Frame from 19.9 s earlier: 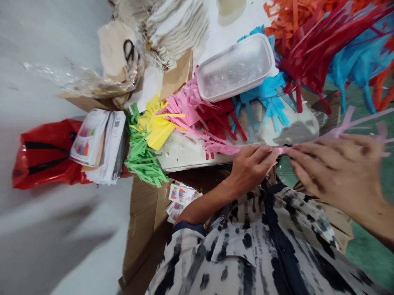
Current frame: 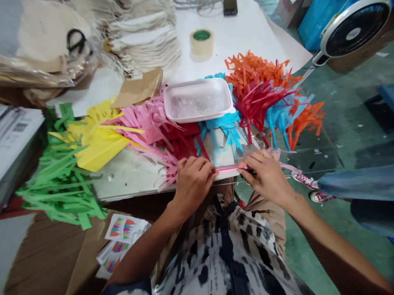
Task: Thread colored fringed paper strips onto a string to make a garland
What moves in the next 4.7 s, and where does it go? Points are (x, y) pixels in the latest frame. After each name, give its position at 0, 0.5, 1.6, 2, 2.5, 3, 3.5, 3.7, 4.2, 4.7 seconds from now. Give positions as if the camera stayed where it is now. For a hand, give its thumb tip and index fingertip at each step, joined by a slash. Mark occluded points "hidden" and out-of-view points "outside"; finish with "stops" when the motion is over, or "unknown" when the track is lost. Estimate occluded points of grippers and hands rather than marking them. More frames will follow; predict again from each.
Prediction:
pink fringed paper tassel: (227, 169) (227, 171) (229, 169) (228, 160) (229, 168) (229, 171) (229, 171) (229, 171) (226, 173) (234, 170)
left hand: (215, 172)/(213, 172) (211, 169)/(207, 170) (215, 171)/(217, 172) (216, 165)/(215, 165) (216, 172)/(216, 173) (215, 175)/(212, 174) (211, 174)/(211, 174) (211, 175)/(212, 175) (210, 173)/(206, 174) (210, 177)/(224, 174)
right hand: (239, 168)/(241, 169) (242, 166)/(243, 166) (241, 169)/(236, 168) (240, 165)/(237, 165) (241, 169)/(239, 169) (241, 167)/(241, 167) (242, 167)/(241, 168) (241, 167)/(241, 167) (240, 167)/(241, 167) (249, 165)/(245, 161)

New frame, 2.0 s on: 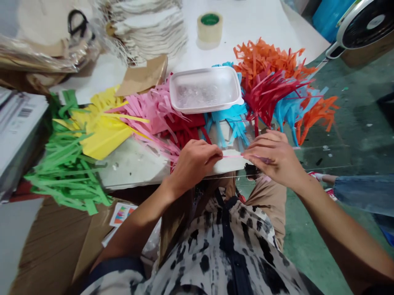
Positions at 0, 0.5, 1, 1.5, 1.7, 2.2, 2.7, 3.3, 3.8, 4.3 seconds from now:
pink fringed paper tassel: (231, 155) (232, 163) (231, 165) (231, 166) (231, 165) (229, 168) (236, 164) (223, 164) (235, 166) (232, 168)
left hand: (221, 157)/(220, 158) (221, 164)/(221, 165) (220, 168)/(216, 167) (216, 166)/(215, 167) (215, 167)/(217, 167) (214, 165)/(210, 166) (215, 169)/(229, 167) (220, 180)/(228, 175) (241, 201)/(243, 194) (270, 189)/(257, 181)
right hand: (247, 158)/(243, 158) (247, 162)/(244, 162) (246, 160)/(246, 161) (248, 161)/(247, 161) (247, 161)/(247, 161) (245, 161)/(246, 161) (254, 159)/(251, 155) (233, 176)/(229, 177) (252, 190)/(242, 191) (260, 171)/(261, 173)

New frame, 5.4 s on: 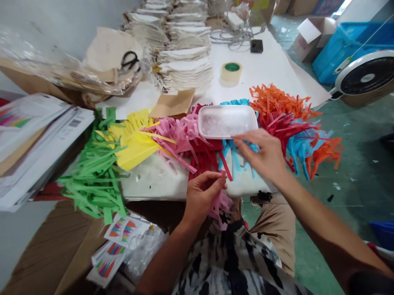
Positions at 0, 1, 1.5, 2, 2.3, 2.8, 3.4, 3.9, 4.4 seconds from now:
pink fringed paper tassel: (220, 201) (219, 188) (243, 209) (255, 226) (262, 225) (285, 230) (317, 219) (279, 126) (221, 127)
left hand: (228, 179)/(226, 180) (230, 190)/(234, 187) (242, 206)/(247, 202) (251, 215)/(256, 213) (259, 217)/(264, 212) (269, 220)/(268, 210) (277, 217)/(273, 219) (197, 190)/(201, 189) (175, 165)/(181, 155)
right hand: (235, 143)/(230, 142) (241, 186)/(238, 186) (258, 203)/(254, 204) (262, 214)/(257, 214) (265, 215)/(264, 210) (277, 217)/(276, 221) (319, 210)/(296, 208) (258, 161)/(259, 149) (166, 255)/(166, 258)

